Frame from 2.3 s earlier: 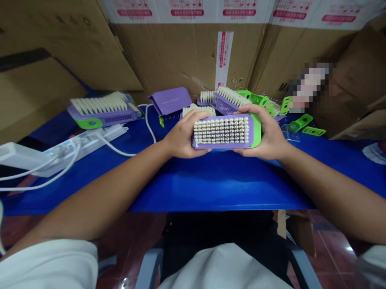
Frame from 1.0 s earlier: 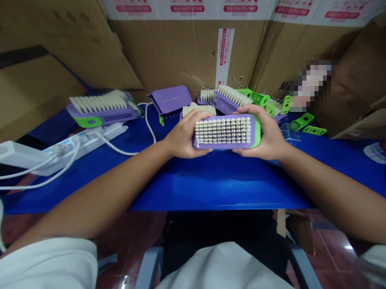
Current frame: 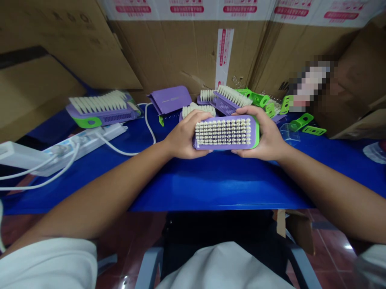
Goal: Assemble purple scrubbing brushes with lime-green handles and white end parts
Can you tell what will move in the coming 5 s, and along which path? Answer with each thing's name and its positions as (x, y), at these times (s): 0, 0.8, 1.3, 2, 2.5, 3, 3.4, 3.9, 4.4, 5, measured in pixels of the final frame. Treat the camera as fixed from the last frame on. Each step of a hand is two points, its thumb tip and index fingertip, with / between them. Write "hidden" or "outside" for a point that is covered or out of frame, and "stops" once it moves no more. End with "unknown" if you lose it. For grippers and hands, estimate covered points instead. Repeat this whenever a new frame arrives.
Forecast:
purple scrubbing brush with lime-green insert: (226, 132) (226, 133) (226, 133) (226, 133) (226, 133) (227, 133) (227, 134) (229, 131) (237, 113) (239, 112)
left hand: (210, 152)/(214, 120) (210, 152)/(214, 120) (209, 151)/(214, 120) (209, 150)/(215, 121) (209, 150)/(215, 120) (209, 151)/(215, 121) (209, 153)/(215, 121) (213, 151)/(214, 113) (214, 144)/(211, 111) (204, 139)/(204, 115)
right hand: (230, 161)/(233, 114) (230, 162)/(233, 114) (230, 161)/(233, 114) (230, 161)/(233, 114) (230, 161)/(233, 114) (230, 163)/(233, 115) (229, 163)/(231, 116) (230, 160)/(236, 112) (232, 145)/(252, 101) (233, 141)/(254, 99)

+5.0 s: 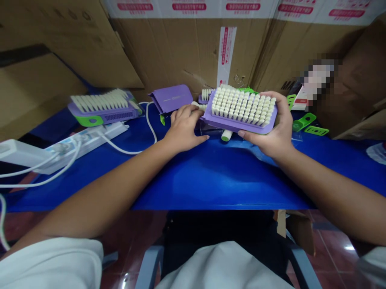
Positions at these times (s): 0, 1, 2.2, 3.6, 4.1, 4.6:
left hand: (205, 139)/(205, 114) (227, 161)/(237, 139) (237, 146)/(235, 133) (231, 134)/(239, 127) (233, 148)/(234, 141) (233, 144)/(234, 146)
right hand: (234, 141)/(256, 99) (238, 145)/(266, 95) (236, 139)/(259, 96) stops

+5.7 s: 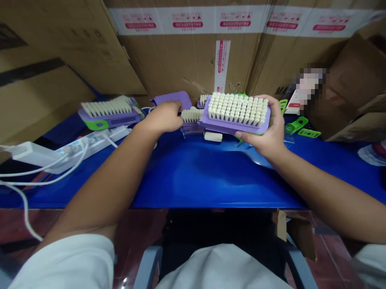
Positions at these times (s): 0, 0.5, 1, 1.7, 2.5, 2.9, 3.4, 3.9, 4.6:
purple scrubbing brush with lime-green insert: (236, 114) (228, 123) (226, 130) stops
lime-green clip with metal spring: hidden hidden (170, 116) (169, 107) (173, 111) (179, 117) (181, 118) stops
left hand: (179, 121)/(183, 113) (171, 126)/(174, 117) (169, 124)/(170, 121) (176, 108)/(170, 111) (175, 112)/(173, 113) (181, 119)/(182, 117) (182, 119)/(182, 120) (183, 119)/(184, 119) (184, 121)/(185, 122)
right hand: (232, 143)/(252, 101) (224, 151)/(242, 108) (224, 157)/(235, 115) stops

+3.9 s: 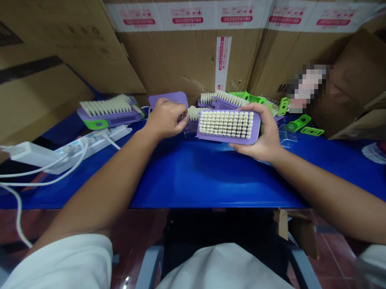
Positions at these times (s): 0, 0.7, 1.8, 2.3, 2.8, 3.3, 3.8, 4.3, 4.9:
left hand: (183, 119)/(184, 118) (185, 120)/(185, 121) (188, 116)/(184, 112) (189, 116)/(184, 114) (187, 118)/(184, 118) (188, 122)/(186, 119) (190, 122)/(188, 119) (190, 123)/(191, 117) (193, 120)/(193, 112)

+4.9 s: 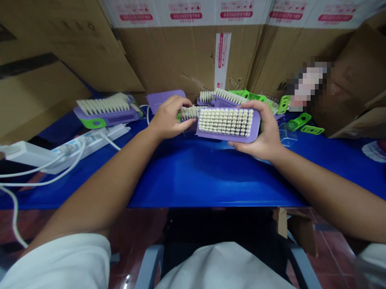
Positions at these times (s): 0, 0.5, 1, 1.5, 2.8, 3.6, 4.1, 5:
lime-green clip with metal spring: (180, 116) (177, 113) (174, 107) (175, 105) (178, 110) (180, 113) (183, 118) (184, 118)
left hand: (192, 119)/(192, 110) (190, 115)/(186, 111) (187, 110)/(181, 99) (195, 111)/(179, 101) (182, 115)/(181, 106) (184, 113)/(185, 114) (185, 121)/(188, 117) (185, 122)/(190, 117)
right hand: (224, 155)/(239, 108) (225, 155)/(239, 108) (225, 153)/(239, 108) (224, 154)/(239, 108) (227, 147)/(246, 102) (226, 150)/(242, 106) stops

